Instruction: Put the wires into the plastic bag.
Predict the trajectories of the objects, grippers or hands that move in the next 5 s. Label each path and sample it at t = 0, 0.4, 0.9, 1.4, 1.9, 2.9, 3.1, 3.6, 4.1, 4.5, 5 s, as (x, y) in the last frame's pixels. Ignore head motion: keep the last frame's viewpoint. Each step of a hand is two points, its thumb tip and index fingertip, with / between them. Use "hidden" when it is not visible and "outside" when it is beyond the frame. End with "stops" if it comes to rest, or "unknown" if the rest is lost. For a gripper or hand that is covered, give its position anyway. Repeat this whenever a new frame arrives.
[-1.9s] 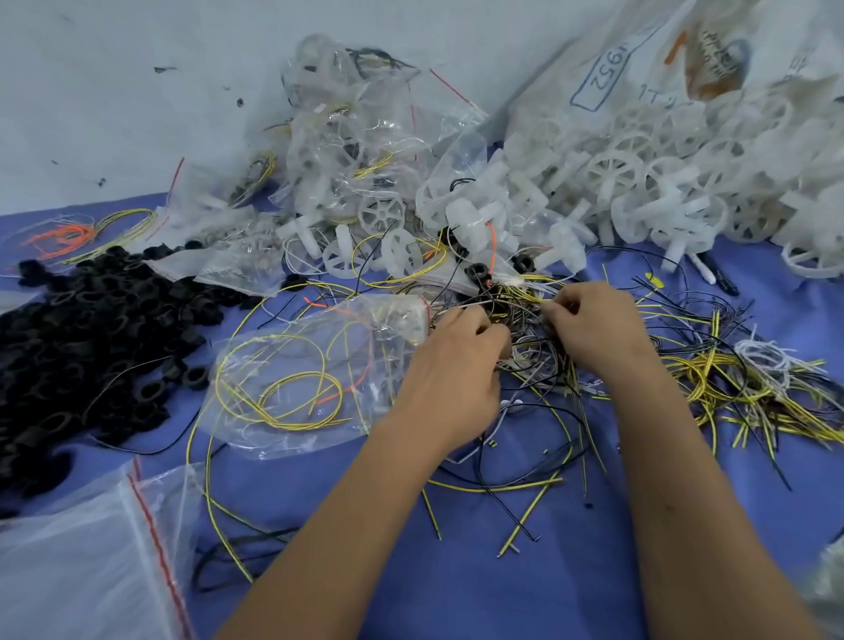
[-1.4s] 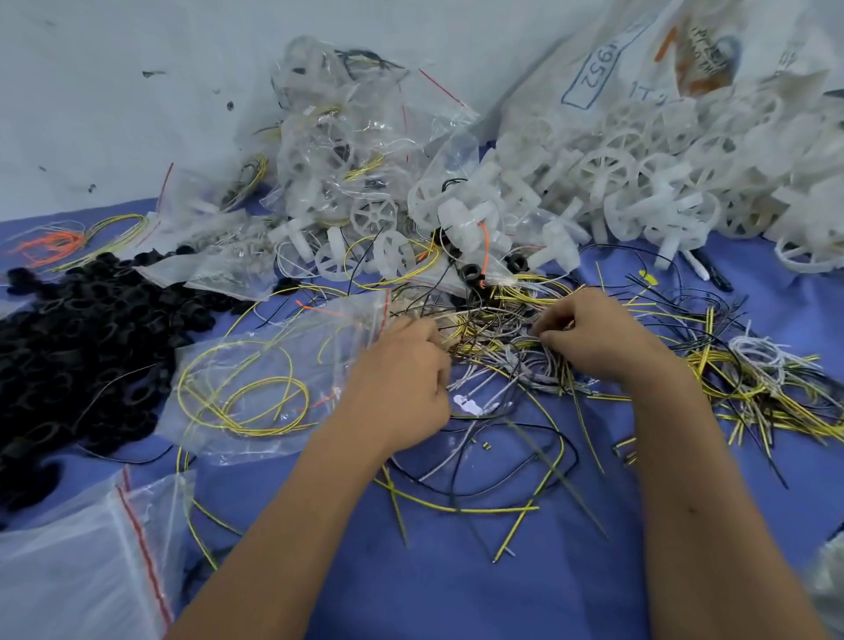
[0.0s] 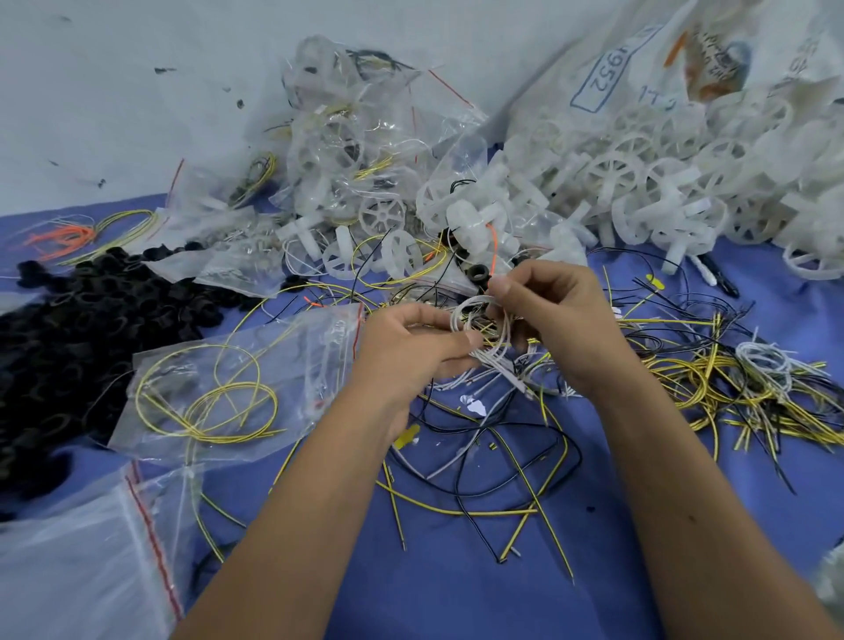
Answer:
clear zip bag with yellow wire: (241, 385) (241, 385) (218, 396) (245, 387) (241, 383) (276, 394) (277, 391) (309, 385) (284, 393) (257, 406) (254, 406)
coiled white wire: (481, 337) (409, 298) (387, 296) (382, 323) (364, 341) (290, 415) (272, 405) (296, 386) (269, 398) (238, 413) (235, 411)
thin black wire: hidden hidden hidden hidden hidden hidden hidden hidden (448, 318) (453, 345) (442, 292)
left hand: (478, 341)/(460, 329) (410, 307)/(385, 306) (356, 329)/(332, 318) (337, 322)/(338, 341) (352, 308)/(349, 318) (375, 323)/(379, 328) (377, 328)/(382, 338) (442, 375)/(432, 367) (381, 350)/(384, 354) (348, 340)/(351, 341) (344, 340)/(348, 342)
right hand: (490, 283)/(496, 308) (442, 288)/(429, 294) (401, 295)/(415, 296) (411, 305)/(420, 317) (380, 347)/(370, 339) (379, 357)/(365, 371) (400, 330)/(391, 337) (450, 299)/(449, 312) (486, 281)/(483, 291) (464, 370)/(457, 355) (492, 273)/(494, 272)

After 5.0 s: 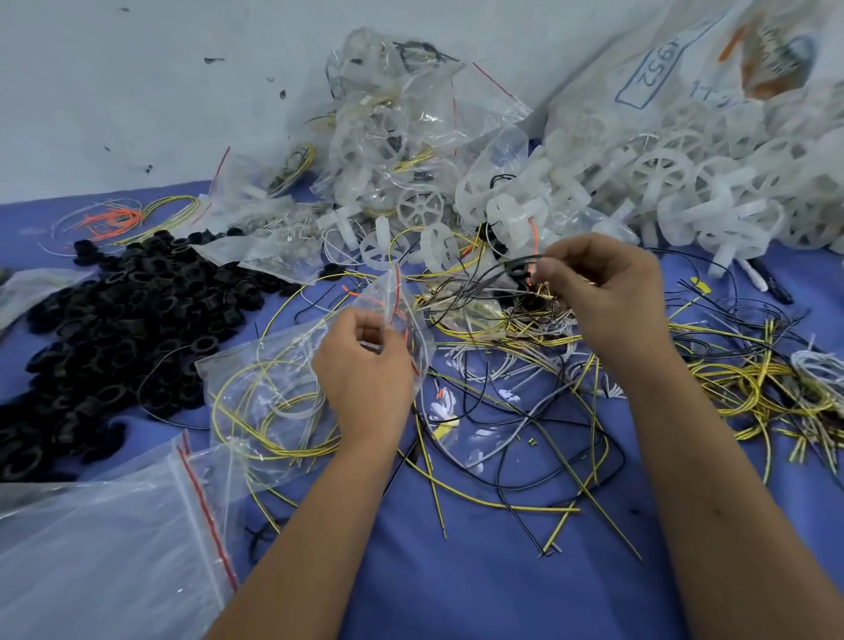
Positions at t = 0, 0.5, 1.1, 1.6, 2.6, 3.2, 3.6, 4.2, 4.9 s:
coiled white wire: (285, 389) (293, 383) (293, 383) (293, 383) (293, 383) (287, 389) (285, 403) (300, 405) (303, 399)
thin black wire: (485, 284) (490, 295) (539, 236) (489, 273) (428, 253) (454, 272) (433, 313) (421, 303) (424, 341)
left hand: (385, 327)/(390, 329) (467, 325)/(462, 271) (452, 342)/(449, 309) (455, 250)/(460, 232) (390, 241)/(422, 263) (417, 302)/(379, 305) (382, 322)/(386, 334) (375, 307)/(381, 336) (393, 303)/(399, 326)
right hand: (538, 266)/(541, 265) (527, 267)/(528, 265) (603, 229)/(605, 230) (536, 261)/(540, 261) (459, 285)/(443, 297) (493, 267)/(465, 279) (462, 294)/(463, 307) (466, 277)/(459, 287) (434, 330)/(426, 336)

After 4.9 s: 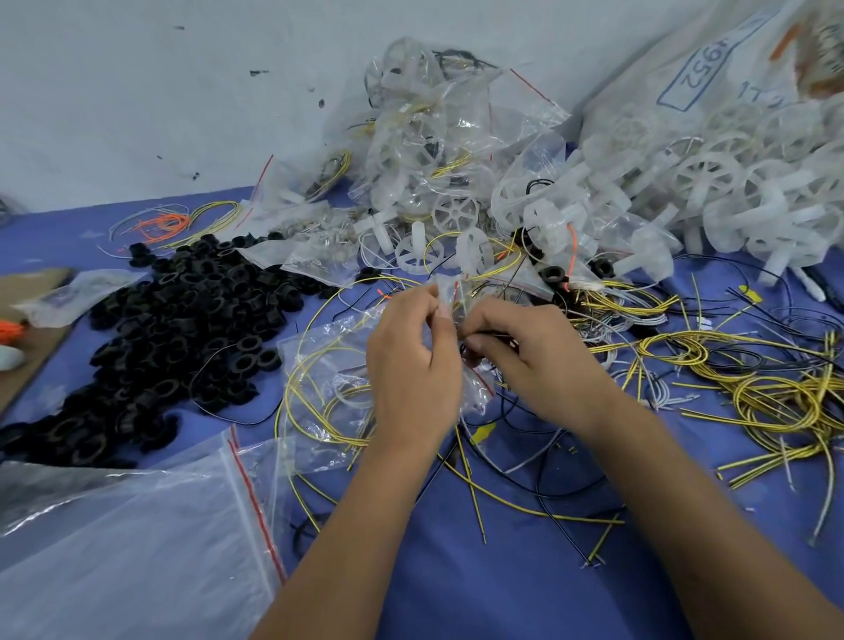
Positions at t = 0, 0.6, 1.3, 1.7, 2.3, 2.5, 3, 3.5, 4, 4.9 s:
clear zip bag with yellow wire: (359, 376) (397, 353) (381, 372) (428, 364) (409, 365) (388, 372) (402, 380) (420, 380) (442, 369) (399, 362)
coiled white wire: (348, 400) (393, 392) hidden hidden hidden hidden hidden hidden hidden hidden
thin black wire: (464, 346) hidden hidden (433, 364) (441, 354) hidden hidden hidden (430, 372) (377, 369)
left hand: (434, 308)/(439, 330) (502, 309)/(512, 294) (445, 289)/(458, 294) (360, 311)/(390, 313) (450, 299)/(436, 320) (490, 314)/(469, 339) (509, 319)/(506, 338) (439, 292)/(446, 299) (388, 300)/(410, 328) (329, 345)/(330, 341)
right hand: (474, 336)/(466, 341) (470, 344)/(458, 352) (456, 362)/(444, 362) (462, 386)/(437, 361) (475, 370)/(474, 378) (488, 352)/(484, 359) (461, 344)/(469, 360) (469, 324)/(438, 335) (487, 343)/(472, 345) (527, 337)/(518, 341)

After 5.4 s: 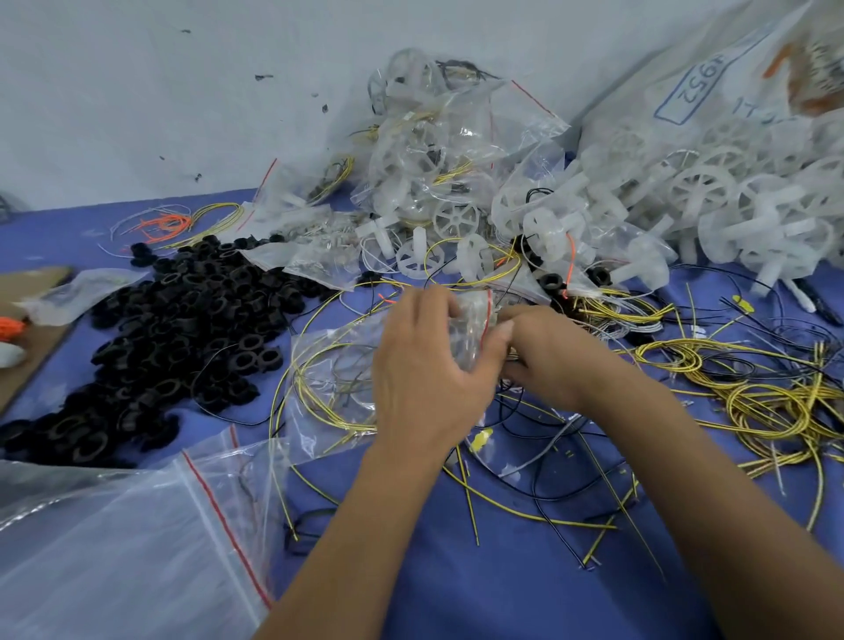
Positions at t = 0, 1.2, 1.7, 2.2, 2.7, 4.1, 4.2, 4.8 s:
clear zip bag with yellow wire: (369, 373) (353, 407) (348, 392) (336, 392) (366, 393) (385, 387) (385, 386) (374, 388)
coiled white wire: hidden hidden hidden hidden (363, 406) (376, 398) (379, 397) (368, 404)
black rubber ring: (368, 278) (368, 278) (368, 278) (386, 287) (472, 258) (385, 349) (387, 348) (373, 353)
small clear packet of metal parts: (522, 284) (522, 284) (522, 284) (522, 284) (522, 284) (522, 284) (523, 287) (541, 262)
left hand: (496, 321)/(459, 322) (422, 336)/(404, 323) (415, 360)/(396, 315) (417, 304)/(410, 333) (464, 332)/(453, 347) (470, 325)/(469, 327) (487, 338)/(482, 343) (445, 335)/(448, 336)
right hand: (495, 367)/(486, 358) (462, 339)/(449, 353) (393, 267)/(362, 260) (397, 289)/(387, 284) (490, 258)/(481, 243) (523, 299)/(512, 297) (536, 309)/(528, 307) (584, 270)/(581, 248)

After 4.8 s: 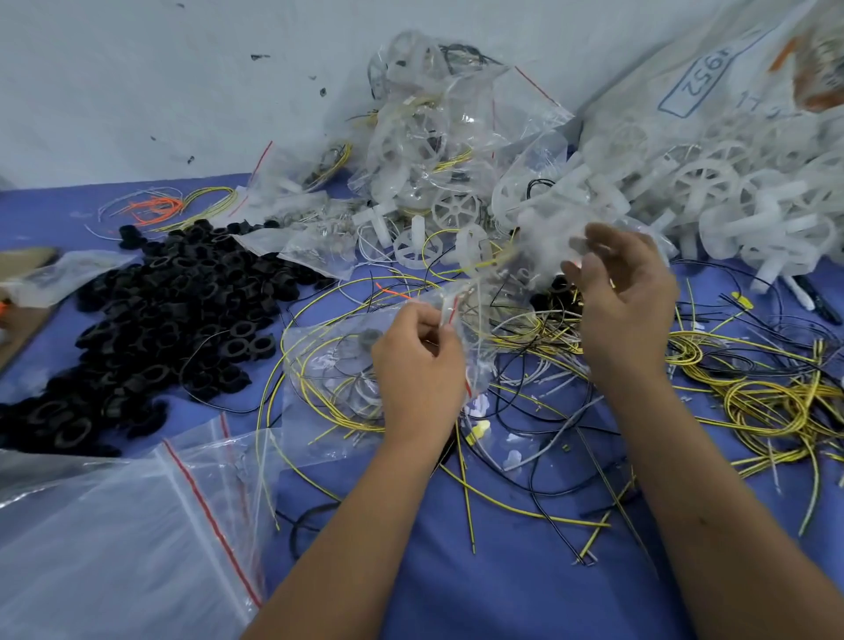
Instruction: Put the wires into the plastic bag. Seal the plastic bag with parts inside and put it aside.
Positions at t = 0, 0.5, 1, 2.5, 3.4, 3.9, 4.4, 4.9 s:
clear zip bag with yellow wire: (369, 376) (359, 377) (381, 373) (359, 379) (381, 374) (411, 382) stops
coiled white wire: (363, 393) (350, 394) (376, 393) (356, 392) (380, 390) (384, 391) stops
black rubber ring: (369, 340) (371, 342) (372, 343) hidden (373, 337) (376, 357) (346, 379) (342, 377)
small clear packet of metal parts: (543, 251) (566, 266) (517, 324) (580, 235) (496, 295) (419, 364) (403, 372) (416, 355)
left hand: (443, 324)/(446, 325) (416, 316)/(419, 318) (485, 353)/(486, 342) (433, 315)/(436, 317) (488, 313)/(495, 301) (511, 333)/(532, 311) (503, 328)/(515, 310) (524, 354)/(505, 353)
right hand: (587, 260)/(584, 237) (585, 259)/(579, 236) (503, 332)/(511, 316) (595, 247)/(562, 240) (477, 333)/(455, 318) (528, 334)/(483, 315) (487, 349)/(461, 350) (539, 285)/(522, 278)

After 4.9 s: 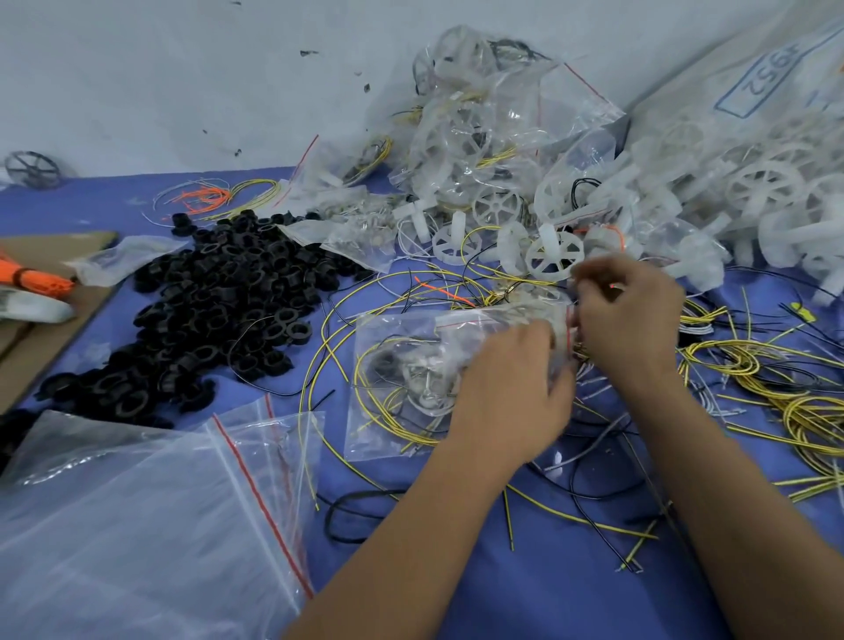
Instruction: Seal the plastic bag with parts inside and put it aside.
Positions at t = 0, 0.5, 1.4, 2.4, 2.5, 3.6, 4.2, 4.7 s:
clear zip bag with yellow wire: (446, 379) (446, 379) (393, 392) (392, 385) (394, 386) (426, 357) (399, 361) (394, 365)
coiled white wire: (427, 387) (427, 386) (383, 396) hidden hidden hidden hidden hidden
thin black wire: (392, 369) (391, 369) (340, 384) hidden hidden hidden hidden hidden
black rubber ring: (384, 367) (384, 367) (331, 386) hidden hidden hidden hidden hidden
small clear packet of metal parts: (455, 350) (450, 353) (393, 361) (382, 378) (385, 379) (406, 386) (385, 377) (374, 382)
white plastic spoked wheel: (554, 253) (542, 251) (534, 300) (504, 324) (500, 325) (405, 357) (386, 338) (377, 344)
white plastic spoked wheel: (513, 247) (513, 247) (513, 247) (513, 247) (513, 247) (513, 247) (513, 247) (553, 242)
left hand: (567, 355)/(547, 353) (570, 372)/(551, 363) (499, 349)/(477, 352) (479, 289)/(482, 310) (488, 296)/(490, 312) (541, 311)/(540, 274) (483, 305)/(482, 322) (481, 324)/(475, 321)
right hand: (585, 285)/(567, 278) (562, 270)/(538, 248) (576, 267)/(568, 293) (521, 307)/(522, 319) (518, 309)/(521, 315) (498, 355)/(485, 347) (519, 266)/(504, 258) (548, 239)/(543, 227)

